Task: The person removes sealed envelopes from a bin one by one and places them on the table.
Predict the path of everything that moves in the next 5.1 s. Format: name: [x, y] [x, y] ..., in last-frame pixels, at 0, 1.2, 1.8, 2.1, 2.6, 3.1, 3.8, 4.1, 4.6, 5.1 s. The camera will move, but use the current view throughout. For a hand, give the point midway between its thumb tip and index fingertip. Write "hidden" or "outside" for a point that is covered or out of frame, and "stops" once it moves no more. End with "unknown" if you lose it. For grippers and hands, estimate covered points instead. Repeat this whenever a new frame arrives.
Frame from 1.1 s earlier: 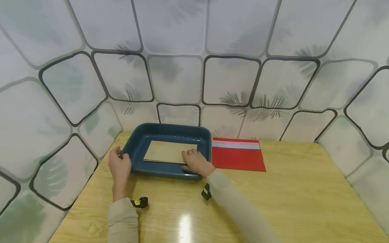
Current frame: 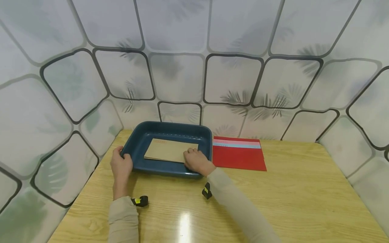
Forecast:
brown paper envelope: [172, 151] [172, 150] [171, 150] [172, 148] [172, 146] [171, 144] [171, 144] [173, 141] [178, 143] [199, 143]
right hand: [186, 160] [186, 162] [187, 163] [187, 160] [185, 154] [183, 151] [184, 152] [184, 149] [193, 145] [218, 149]

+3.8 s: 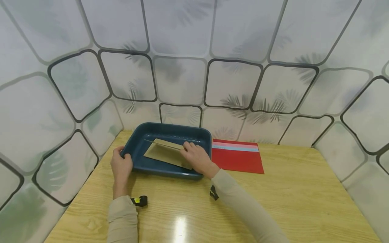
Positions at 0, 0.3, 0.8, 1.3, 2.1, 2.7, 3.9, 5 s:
brown paper envelope: [172, 145] [174, 142] [179, 143] [200, 144] [229, 145] [248, 150] [237, 162] [237, 163]
right hand: [185, 153] [185, 150] [193, 146] [218, 150] [247, 159] [267, 164] [253, 171] [255, 174]

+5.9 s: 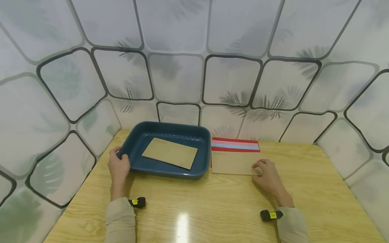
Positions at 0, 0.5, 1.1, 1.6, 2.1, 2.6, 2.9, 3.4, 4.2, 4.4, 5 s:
right hand: [254, 172] [254, 172] [253, 173] [254, 173] [254, 173] [254, 172] [252, 171] [244, 164] [223, 159] [213, 157] [188, 156]

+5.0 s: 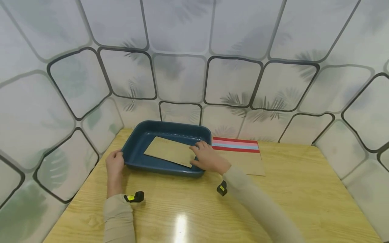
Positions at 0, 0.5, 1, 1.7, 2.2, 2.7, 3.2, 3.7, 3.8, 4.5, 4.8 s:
brown paper envelope: [171, 151] [171, 151] [171, 151] [171, 152] [171, 152] [171, 150] [171, 147] [171, 148] [171, 146] [170, 143] [172, 143]
right hand: [190, 155] [183, 153] [177, 153] [179, 155] [179, 157] [181, 161] [187, 157] [187, 155] [187, 153] [185, 143] [187, 141]

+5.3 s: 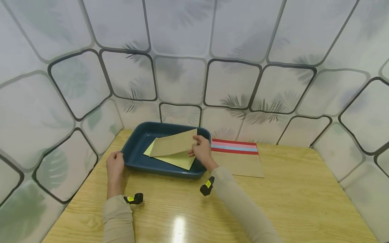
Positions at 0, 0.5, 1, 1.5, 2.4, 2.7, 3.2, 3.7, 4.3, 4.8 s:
brown paper envelope: [175, 144] [181, 142] [197, 137] [218, 140] [241, 153] [244, 156] [238, 165] stops
right hand: [193, 140] [200, 139] [217, 138] [240, 144] [266, 158] [270, 160] [263, 165] stops

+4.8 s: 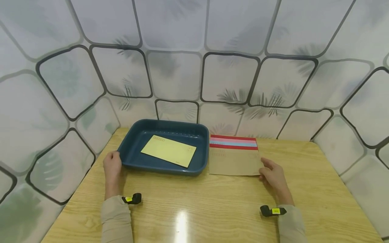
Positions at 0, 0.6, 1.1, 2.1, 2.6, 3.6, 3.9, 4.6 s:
right hand: [260, 163] [264, 165] [266, 165] [256, 163] [236, 157] [189, 150] [184, 152] [179, 154]

